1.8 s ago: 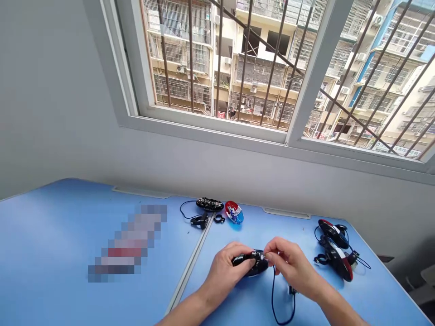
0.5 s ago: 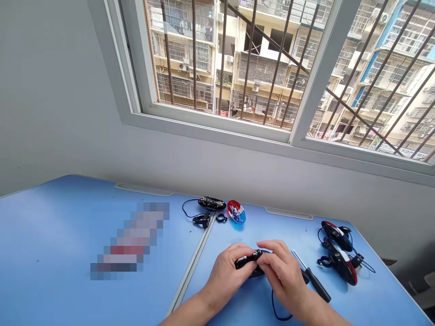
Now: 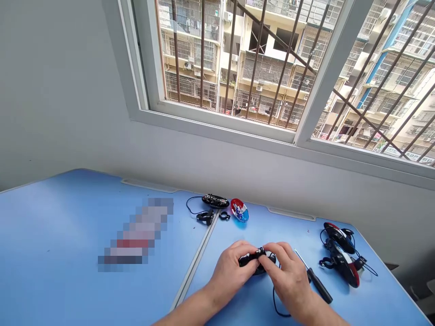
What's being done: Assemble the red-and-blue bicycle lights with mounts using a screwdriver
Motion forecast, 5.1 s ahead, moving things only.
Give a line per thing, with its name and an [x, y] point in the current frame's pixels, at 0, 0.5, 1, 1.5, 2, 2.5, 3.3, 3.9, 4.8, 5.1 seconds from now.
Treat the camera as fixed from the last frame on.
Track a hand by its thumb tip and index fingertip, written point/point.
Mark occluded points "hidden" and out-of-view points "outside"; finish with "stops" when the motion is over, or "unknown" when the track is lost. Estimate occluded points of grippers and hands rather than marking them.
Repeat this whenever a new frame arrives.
right hand: [273, 255]/[259, 257] [269, 255]/[263, 254] [267, 255]/[261, 246] [269, 252]/[262, 245] [270, 250]/[262, 241] [270, 251]/[262, 241] [269, 253]/[261, 244] [267, 254]/[259, 249] [268, 254]/[257, 251] [267, 254]/[256, 252]

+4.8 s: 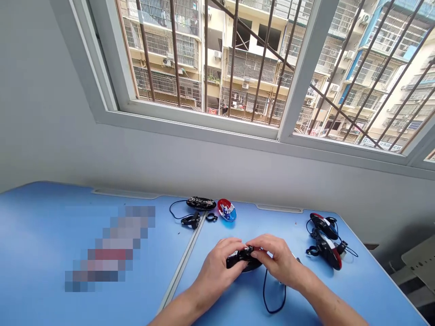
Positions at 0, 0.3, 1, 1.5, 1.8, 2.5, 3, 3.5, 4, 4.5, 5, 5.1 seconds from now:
black-handled screwdriver: [300, 263] [300, 263] [300, 263] [300, 263] [300, 263] [300, 263] [304, 270] [312, 265] [281, 267] [265, 256] [262, 252] [260, 252]
left hand: [242, 262]/[251, 252] [242, 258]/[251, 252] [243, 256]/[253, 255] [241, 259]/[253, 255] [242, 259]/[252, 256] [242, 257]/[253, 258] [242, 256]/[252, 256] [243, 257]/[251, 259] [243, 257]/[252, 262] stops
right hand: [254, 251]/[243, 250] [253, 251]/[242, 250] [255, 251]/[242, 249] [254, 253]/[242, 252] [253, 253]/[242, 252] [253, 255]/[244, 252] [302, 256]/[299, 260] [319, 269]/[316, 267] [296, 274]/[286, 259] [275, 262]/[266, 249] [271, 258]/[262, 244] [266, 255]/[257, 246]

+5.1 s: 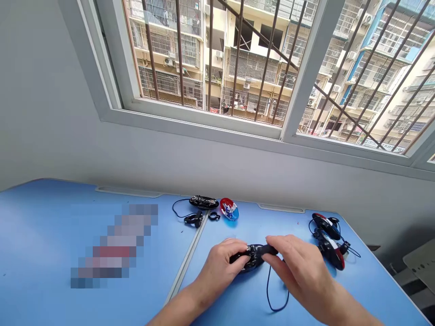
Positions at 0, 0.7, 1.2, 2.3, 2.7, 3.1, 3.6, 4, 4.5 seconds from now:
black oval bicycle light with mount and cable: [248, 257] [247, 257] [247, 257] [248, 258] [247, 260] [250, 262] [250, 266] stops
black-handled screwdriver: [267, 250] [262, 239] [267, 237] [265, 236] [265, 238] [267, 238] [267, 244] [262, 248] [266, 243]
left hand: [247, 255]/[255, 262] [246, 252]/[252, 262] [247, 252]/[254, 259] [247, 252]/[255, 257] [246, 257]/[250, 256] [246, 264]/[251, 262] [251, 262]/[256, 263] [253, 259]/[254, 270] [249, 267]/[253, 267]
right hand: [272, 254]/[263, 244] [269, 242]/[256, 232] [266, 238]/[265, 237] [263, 240]/[260, 238] [259, 241]/[264, 244] [262, 242]/[264, 241] [258, 244]/[262, 246] [255, 252]/[249, 243] [266, 247]/[256, 244]

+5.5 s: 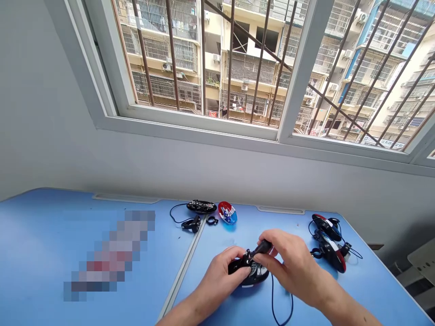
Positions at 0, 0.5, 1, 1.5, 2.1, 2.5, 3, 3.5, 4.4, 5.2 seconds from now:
left hand: [247, 270]/[252, 268] [247, 272]/[253, 272] [247, 279]/[250, 280] [249, 277]/[255, 278] [248, 278]/[258, 280] [251, 276]/[260, 279] [250, 278]/[256, 282] stops
right hand: [259, 253]/[260, 252] [256, 251]/[254, 248] [263, 244]/[252, 222] [261, 255]/[249, 246] [256, 252]/[253, 251] [254, 255]/[256, 250] [263, 255]/[255, 241] [271, 253]/[254, 241] [265, 259]/[249, 244] [263, 255]/[254, 260]

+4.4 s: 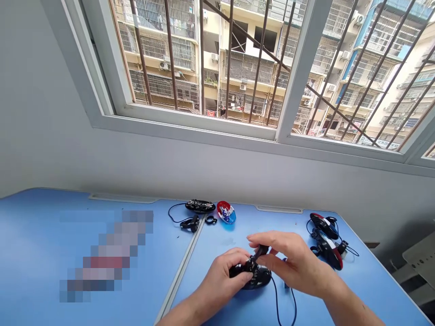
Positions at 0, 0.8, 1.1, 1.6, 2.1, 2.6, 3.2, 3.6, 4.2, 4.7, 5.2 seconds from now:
black-handled screwdriver: [260, 252] [261, 252] [264, 247] [267, 260] [263, 257] [261, 249] [253, 256] [258, 250] [257, 251] [257, 252] [262, 254]
right hand: [263, 257]/[248, 242] [262, 253]/[253, 257] [259, 253]/[258, 253] [269, 265]/[252, 253] [260, 263]/[255, 262] [256, 256]/[258, 257] [265, 259]/[245, 244] [266, 250]/[253, 240] [263, 252]/[251, 244] [262, 255]/[251, 250] [261, 260]/[248, 254]

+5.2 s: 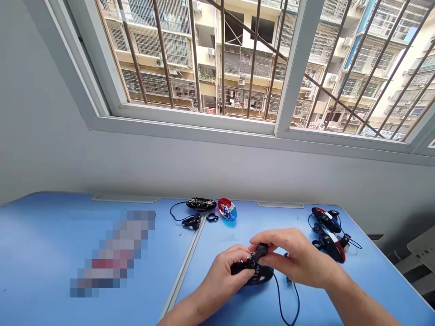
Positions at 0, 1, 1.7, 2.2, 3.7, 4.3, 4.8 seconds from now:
black oval bicycle light with mount and cable: [254, 272] [253, 266] [252, 271] [255, 273] [254, 280] [261, 273] [260, 273]
black-handled screwdriver: [260, 251] [309, 255] [305, 261] [303, 266] [303, 266] hidden hidden
left hand: [252, 271]/[255, 276] [253, 264]/[257, 267] [253, 268]/[260, 270] [249, 261]/[255, 269] [247, 260]/[255, 248] [252, 264]/[261, 262] [251, 261]/[255, 264]
right hand: [261, 257]/[247, 251] [313, 260]/[309, 257] [260, 260]/[253, 253] [258, 263]/[256, 262] [259, 264]/[254, 265] [262, 263]/[258, 259] [271, 248]/[266, 247]

